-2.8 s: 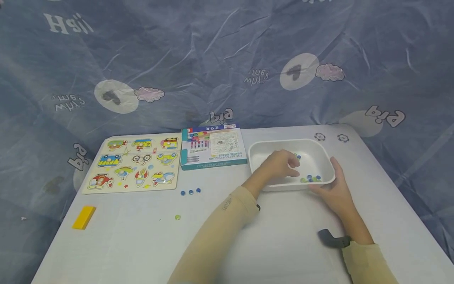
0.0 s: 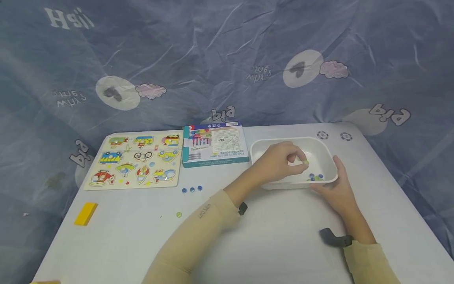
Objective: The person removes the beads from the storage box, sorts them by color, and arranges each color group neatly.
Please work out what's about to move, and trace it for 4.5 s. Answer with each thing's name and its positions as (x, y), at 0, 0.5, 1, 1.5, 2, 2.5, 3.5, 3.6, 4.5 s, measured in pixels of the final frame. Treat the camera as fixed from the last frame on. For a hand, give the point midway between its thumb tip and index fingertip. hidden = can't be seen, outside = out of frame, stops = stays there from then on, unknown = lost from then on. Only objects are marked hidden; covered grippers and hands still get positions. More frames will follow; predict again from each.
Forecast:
green glass bead: (306, 163) (226, 184) (188, 203) (189, 209) (188, 212) (186, 212) hidden hidden (187, 212)
left hand: (310, 164) (232, 188) (194, 207) (194, 213) (193, 215) (191, 215) (260, 194) (274, 191) (318, 173)

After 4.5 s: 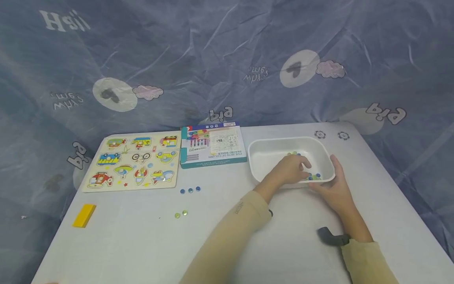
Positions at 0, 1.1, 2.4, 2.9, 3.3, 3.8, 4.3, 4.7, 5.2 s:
blue glass bead: hidden hidden (308, 163) (222, 164) (206, 182) (206, 186) stops
left hand: (316, 172) (316, 176) (312, 165) (229, 167) (212, 182) (212, 189) (212, 190) (213, 191) (216, 183)

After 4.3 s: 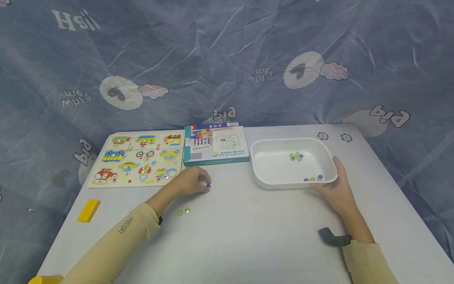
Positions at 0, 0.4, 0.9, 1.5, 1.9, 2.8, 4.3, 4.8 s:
left hand: (215, 189) (215, 189) (218, 182) (281, 172) (315, 170) (321, 178) (319, 164) (321, 152)

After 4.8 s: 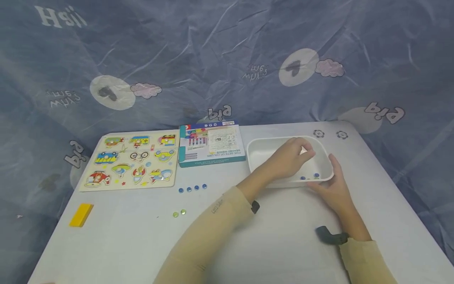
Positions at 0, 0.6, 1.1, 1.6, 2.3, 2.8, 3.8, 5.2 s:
green glass bead: (313, 152) (241, 160) (214, 177) (208, 183) (195, 207) (194, 209) hidden (193, 210)
left hand: (317, 151) (247, 161) (220, 178) (213, 186) (201, 209) (200, 212) (218, 194) (322, 174)

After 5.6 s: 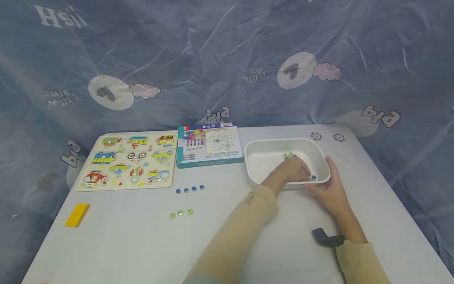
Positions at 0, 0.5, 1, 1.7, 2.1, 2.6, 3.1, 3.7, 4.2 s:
blue glass bead: hidden hidden hidden hidden hidden (295, 156) (246, 158) (211, 181) (210, 185)
left hand: (317, 178) (314, 180) (313, 185) (316, 173) (320, 159) (303, 157) (253, 160) (217, 182) (217, 187)

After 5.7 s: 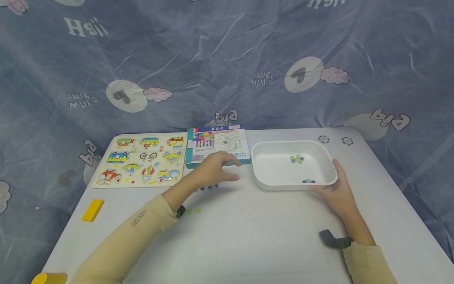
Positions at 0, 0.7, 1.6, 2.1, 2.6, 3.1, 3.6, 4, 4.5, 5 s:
blue glass bead: (304, 181) (304, 181) hidden hidden hidden (309, 167) (276, 153) (236, 166) (226, 184) (223, 184)
left hand: (245, 172) (288, 162) (313, 177) (312, 182) (313, 184) (316, 168) (282, 156) (242, 169) (231, 184) (229, 186)

